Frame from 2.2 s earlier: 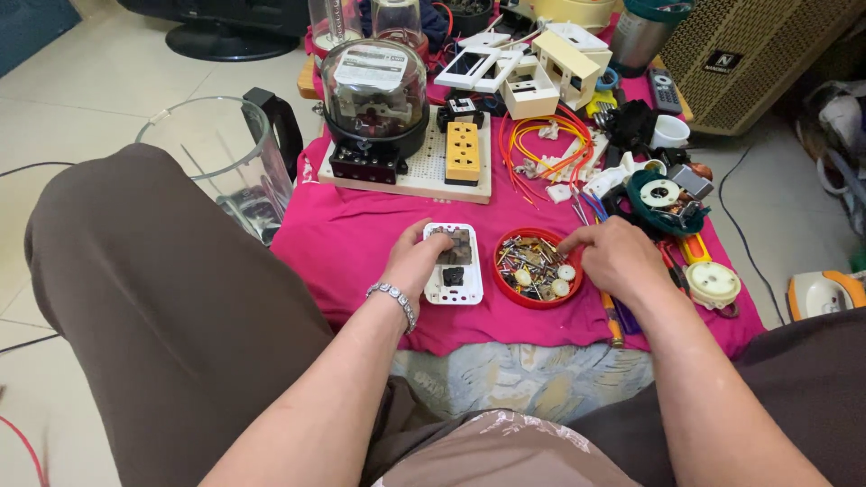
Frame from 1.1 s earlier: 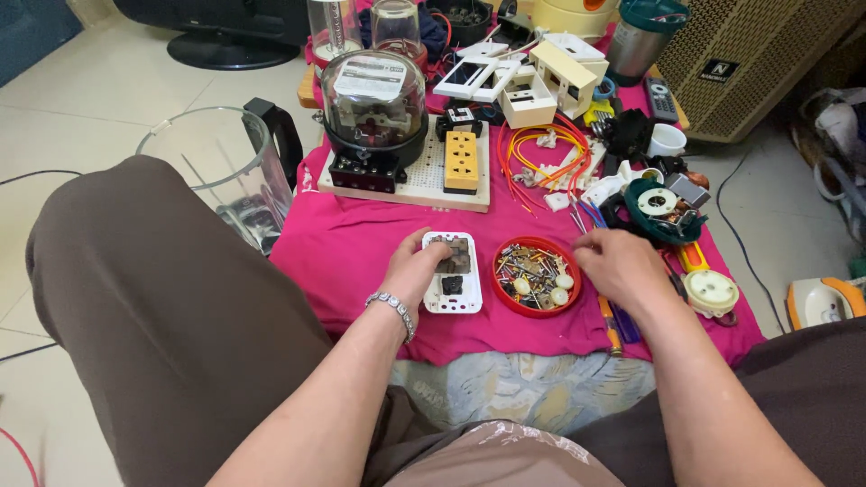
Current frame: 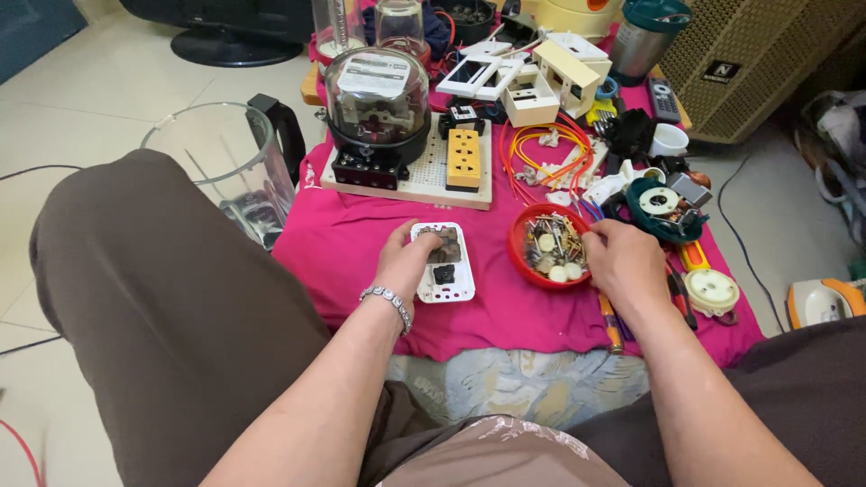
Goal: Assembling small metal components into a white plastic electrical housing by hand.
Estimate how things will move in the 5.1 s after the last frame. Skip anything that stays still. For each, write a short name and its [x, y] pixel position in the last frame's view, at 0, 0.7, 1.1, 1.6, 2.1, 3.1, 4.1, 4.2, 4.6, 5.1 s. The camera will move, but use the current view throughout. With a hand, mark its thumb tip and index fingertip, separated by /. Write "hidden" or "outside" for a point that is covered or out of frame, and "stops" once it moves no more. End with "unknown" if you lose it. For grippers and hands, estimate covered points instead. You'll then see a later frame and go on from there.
red bowl of screws: [552, 248] [527, 266] stops
small white plastic disc: [545, 243] [522, 261] [515, 253] [543, 252] hidden hidden [521, 242] stops
right hand: [595, 238]/[590, 231] [538, 256]/[525, 245] [517, 258]/[517, 250] [553, 255]/[559, 256] [533, 258]/[525, 239] [548, 258]/[529, 255] [578, 243]/[544, 247] [573, 251]/[537, 249] [575, 250]/[540, 252] [580, 248]/[549, 249]

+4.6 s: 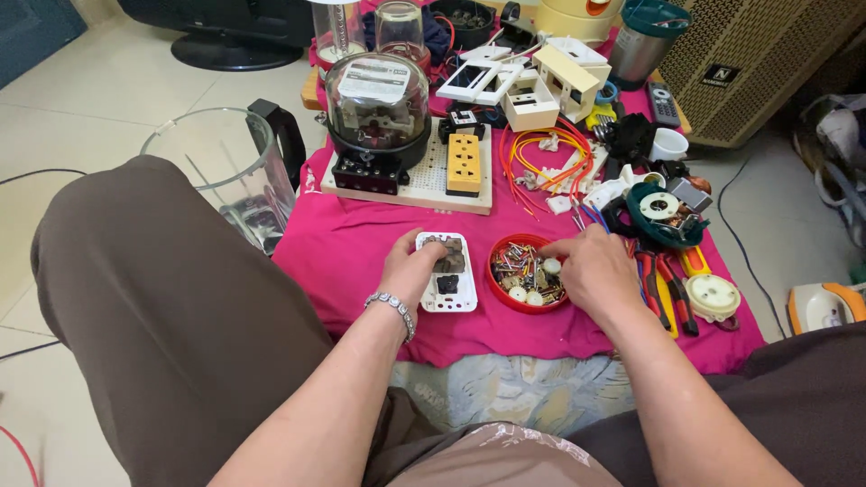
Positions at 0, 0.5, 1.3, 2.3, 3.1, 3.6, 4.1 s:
right hand: [578, 257]/[542, 258] [583, 255]/[552, 255] [578, 259]/[557, 261] [583, 264]/[564, 267] [577, 262]/[560, 259] [552, 265]/[546, 262] [560, 253]/[557, 254]

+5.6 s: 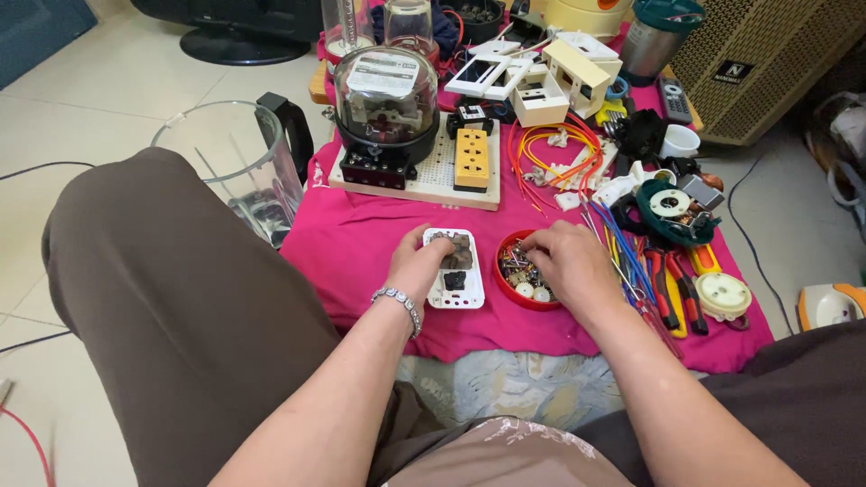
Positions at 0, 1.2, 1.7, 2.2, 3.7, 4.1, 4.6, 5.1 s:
right hand: [533, 256]/[526, 250] [559, 247]/[559, 248] [547, 282]/[553, 275] [570, 267]/[575, 267] [544, 290]/[543, 288] [550, 298]/[549, 291] [555, 273]/[553, 271] [571, 265]/[569, 259]

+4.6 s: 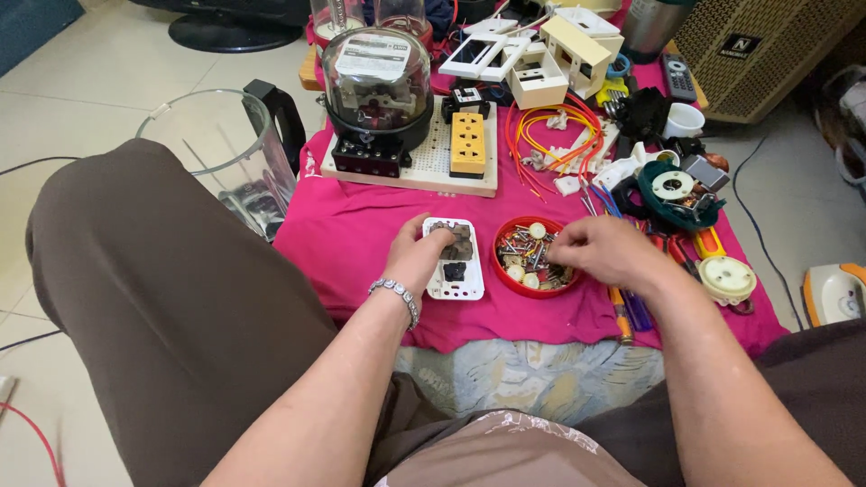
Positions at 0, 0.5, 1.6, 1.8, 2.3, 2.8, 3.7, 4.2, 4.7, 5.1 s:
right hand: [555, 260]/[553, 258] [571, 251]/[569, 245] [576, 252]/[558, 243] [578, 253]/[560, 244] [575, 252]/[558, 248] [588, 242]/[572, 234] [581, 252]/[563, 247] [590, 248]/[570, 250] [585, 248]/[566, 247] [582, 250]/[562, 244]

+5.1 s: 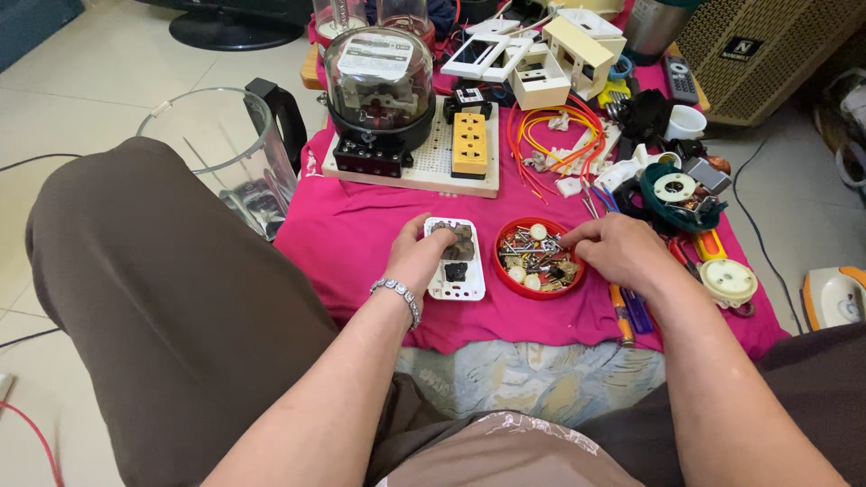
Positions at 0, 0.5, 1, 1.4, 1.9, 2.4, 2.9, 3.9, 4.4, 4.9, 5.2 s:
small metal screw: hidden [557, 251] [595, 182] [627, 167] [592, 181] [520, 220] [502, 236] [484, 242] hidden hidden hidden
left hand: [462, 239]/[437, 218] [462, 240]/[437, 218] [462, 239]/[437, 218] [463, 239]/[438, 217] [463, 239]/[437, 217] [468, 235]/[443, 212] [468, 236]/[443, 211] [473, 237]/[452, 203] [463, 237]/[438, 210] stops
right hand: [583, 251]/[563, 246] [567, 255]/[561, 247] [602, 183]/[594, 180] [633, 166]/[625, 159] [601, 180]/[599, 173] [531, 218]/[526, 215] [521, 227]/[508, 232] [504, 227]/[493, 239] [569, 208]/[570, 205] [585, 244]/[575, 236] [589, 246]/[563, 239]

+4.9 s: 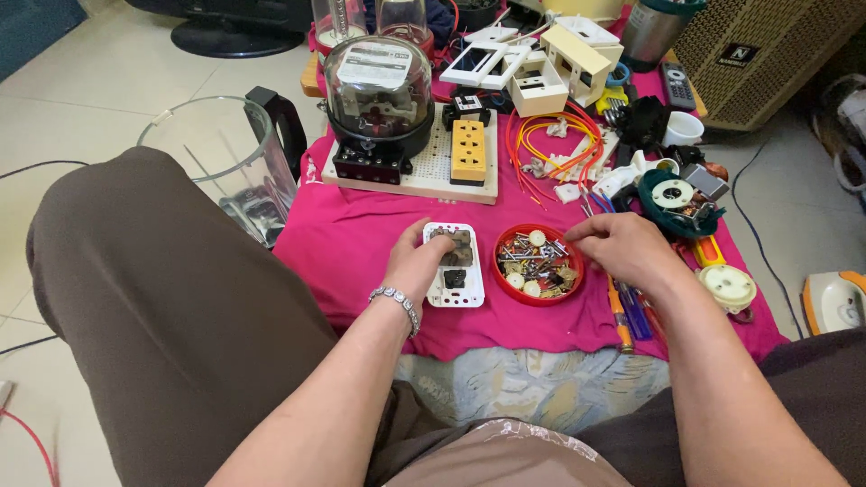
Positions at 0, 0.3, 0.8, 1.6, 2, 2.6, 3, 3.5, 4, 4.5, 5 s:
right hand: [581, 249]/[571, 241] [585, 251]/[559, 244] [587, 255]/[555, 256] [567, 247]/[533, 231] [559, 253]/[561, 241] [575, 247]/[546, 240] [561, 252]/[528, 246] [570, 255]/[539, 256] [564, 258]/[530, 252] [544, 265]/[511, 264] [553, 262]/[522, 258]

